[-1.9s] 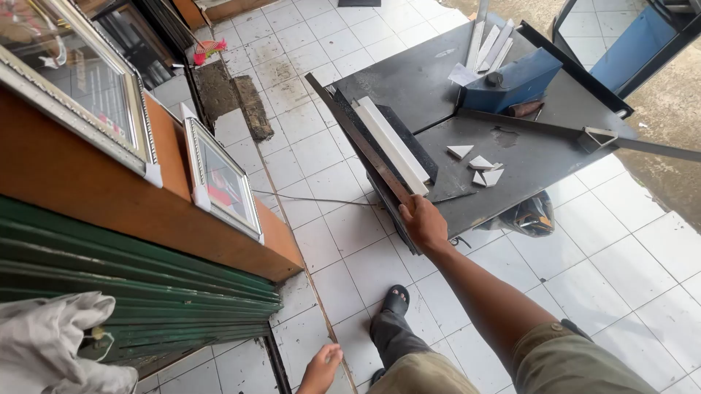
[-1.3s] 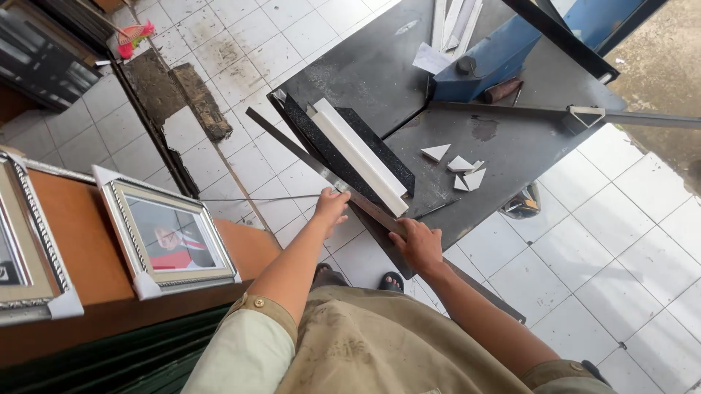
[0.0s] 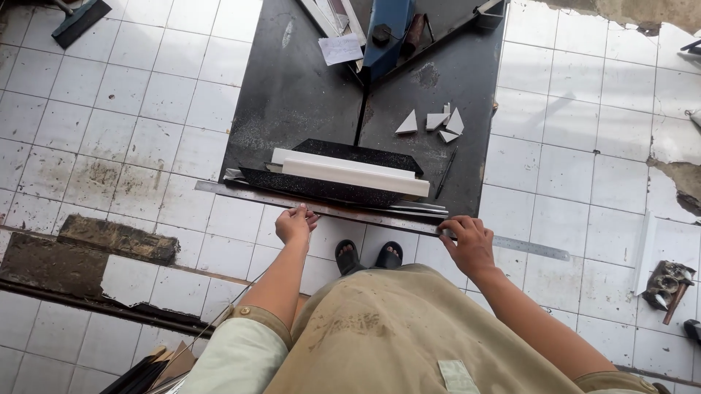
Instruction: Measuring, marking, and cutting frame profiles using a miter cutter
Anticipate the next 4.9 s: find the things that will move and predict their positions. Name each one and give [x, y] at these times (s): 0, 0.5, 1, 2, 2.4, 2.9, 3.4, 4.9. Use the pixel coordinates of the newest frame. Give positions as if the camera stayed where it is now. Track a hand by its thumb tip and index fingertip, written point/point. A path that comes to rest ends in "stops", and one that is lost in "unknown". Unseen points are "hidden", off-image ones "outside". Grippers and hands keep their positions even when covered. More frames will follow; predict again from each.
white frame profile strip: [355, 175] [355, 175] [339, 159] [292, 101] [313, 58] [320, 50] [322, 50] [330, 26]
left hand: [302, 206]/[301, 210] [316, 190]/[317, 202] [316, 154]/[314, 164] [287, 104]/[295, 85] [313, 88]/[314, 68] [321, 97]/[331, 65] [321, 98]/[333, 67] [328, 72]/[342, 41]
right hand: [444, 238]/[442, 228] [439, 202]/[436, 197] [406, 184]/[396, 165] [369, 123]/[367, 115] [378, 111]/[379, 98] [393, 97]/[386, 87] [392, 100]/[386, 88] [400, 77]/[393, 60]

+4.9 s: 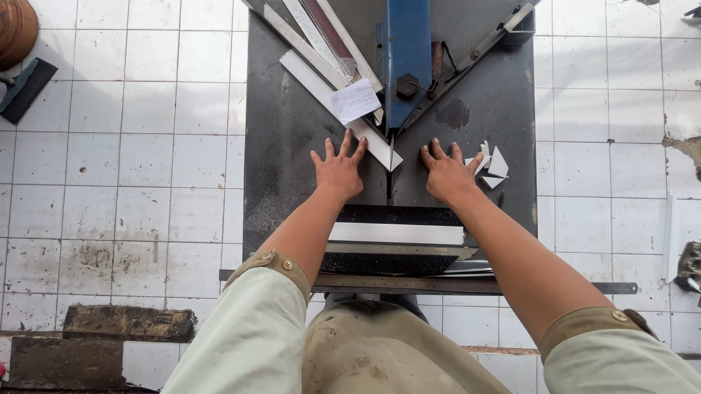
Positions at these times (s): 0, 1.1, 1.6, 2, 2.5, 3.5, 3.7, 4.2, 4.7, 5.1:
white frame profile strip: [341, 112] [334, 145] stops
bunch of white triangular offcuts: [490, 165] [468, 198] [454, 197] [490, 168] [602, 146] [507, 146] [509, 149] hidden hidden hidden
left hand: [354, 180]/[364, 140] [381, 224]/[389, 202] [431, 220]/[431, 191] [506, 170]/[492, 169] [631, 139]/[594, 138] [505, 153]/[507, 161] [506, 159]/[507, 166] [483, 169]/[479, 174] [486, 169]/[482, 172] [541, 156]/[542, 161]
right hand: [441, 176]/[425, 150] [493, 189]/[498, 178] [448, 194]/[466, 179] [493, 162]/[495, 163] [615, 133]/[598, 127] [521, 126]/[512, 120] [537, 141]/[516, 135] [513, 145]/[508, 139] [525, 150]/[511, 144] [564, 127]/[553, 118]

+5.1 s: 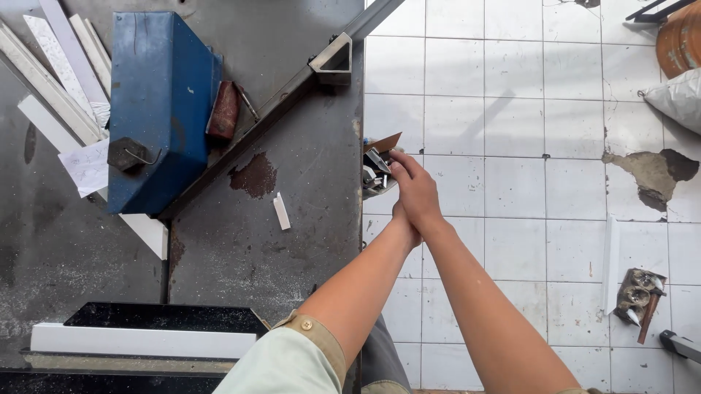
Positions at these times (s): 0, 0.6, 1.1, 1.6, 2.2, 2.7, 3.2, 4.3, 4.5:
white frame profile strip: [94, 177] [94, 177] [94, 177] [81, 199] outside [107, 342] outside outside outside
left hand: [404, 195]/[411, 200] outside/[204, 351] outside/[32, 366] outside/[23, 377] outside outside outside outside outside
right hand: [396, 166]/[391, 151] outside/[217, 331] [88, 341]/[123, 308] [59, 331]/[102, 306] outside outside outside outside outside

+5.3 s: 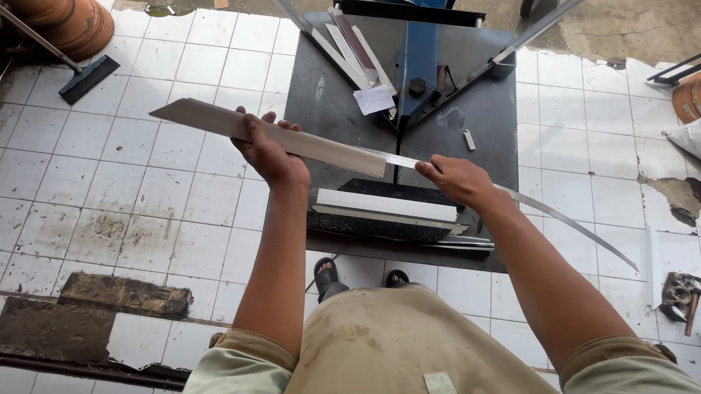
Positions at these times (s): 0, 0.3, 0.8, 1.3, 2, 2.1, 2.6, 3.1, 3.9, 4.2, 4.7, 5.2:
long steel ruler: [427, 167] [468, 176] [456, 201] [448, 201] [417, 183] [405, 177] [412, 181] [438, 182] [438, 187] stops
white frame profile strip: [274, 136] [342, 151] [380, 171] [378, 176] [349, 163] [342, 159] [336, 156] [369, 153] stops
black pen: hidden hidden hidden [483, 199] [413, 174] [412, 169] [413, 175] [443, 179] stops
left hand: [245, 119]/[239, 113] [295, 128]/[314, 127] [343, 148]/[367, 152] [342, 155]/[368, 159] [307, 144]/[330, 139] [306, 139]/[323, 137] [305, 135]/[318, 137] [316, 140]/[335, 135] [326, 134]/[335, 136] stops
right hand: [417, 160]/[439, 181] [421, 152]/[444, 176] [462, 182]/[465, 205] [479, 206]/[489, 211] [386, 173]/[403, 188] [383, 167]/[400, 182] [383, 164]/[401, 182] [419, 175]/[433, 184] [419, 179]/[429, 187] stops

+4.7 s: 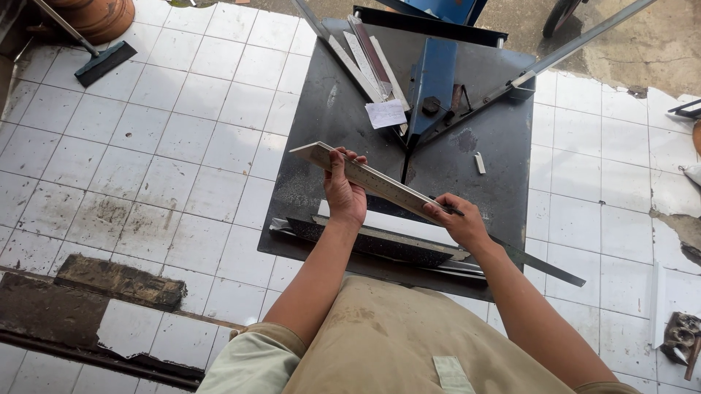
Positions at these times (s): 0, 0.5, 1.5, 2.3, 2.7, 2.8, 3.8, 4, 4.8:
long steel ruler: [442, 216] [441, 215] [440, 214] [438, 211] [456, 211] [460, 211] [473, 206] stops
black pen: [448, 207] [448, 206] [447, 207] [464, 195] [467, 167] [470, 165] [458, 175] [460, 150] [452, 154]
left hand: [332, 151]/[340, 151] [332, 151]/[342, 151] [331, 150]/[340, 152] [319, 153]/[330, 156] [310, 152]/[323, 154] [308, 154]/[321, 154] [301, 160]/[314, 159] stops
right hand: [425, 205]/[432, 209] [426, 206]/[433, 208] [425, 206]/[433, 208] [461, 184]/[447, 185] [461, 166]/[448, 171] [465, 163]/[450, 173] [430, 176]/[428, 163] [440, 163]/[436, 167] [430, 173]/[431, 174]

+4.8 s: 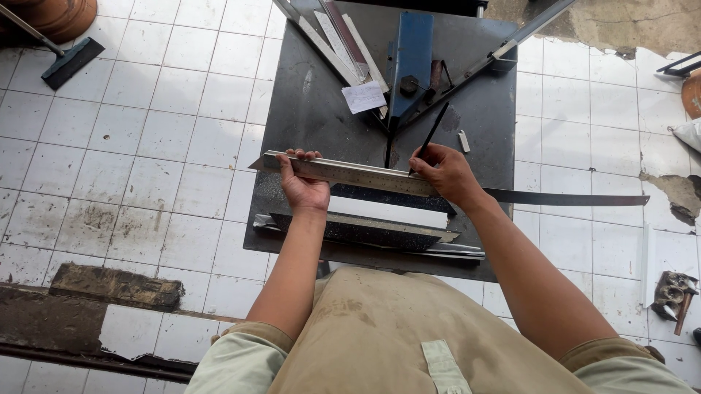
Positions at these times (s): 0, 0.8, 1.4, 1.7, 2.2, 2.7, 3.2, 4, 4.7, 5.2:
long steel ruler: [451, 190] [452, 192] [450, 193] [450, 195] [448, 196] [449, 197] [445, 197] [413, 243] [410, 268] [421, 266]
white frame profile strip: [345, 167] [345, 168] [345, 167] [345, 169] [346, 167] [346, 168] [342, 170] [298, 222] [178, 215] [306, 228]
black pen: [429, 138] [431, 140] [431, 140] [431, 141] [434, 142] [433, 144] [442, 140] [421, 207] [398, 237] [386, 241]
left hand: [276, 155]/[290, 153] [278, 154]/[292, 152] [278, 152]/[292, 151] [278, 153]/[292, 151] [281, 151]/[294, 150] [280, 152]/[294, 152] [273, 154]/[287, 152] [256, 207]/[257, 210] [130, 263]/[142, 257] [247, 230]/[257, 226]
right hand: [408, 159]/[410, 161] [411, 159]/[411, 161] [411, 159]/[413, 161] [412, 161]/[413, 164] [414, 162]/[413, 164] [414, 161]/[414, 165] [420, 157]/[419, 162] [414, 228]/[422, 231] [394, 250]/[403, 251] [384, 246]/[393, 247]

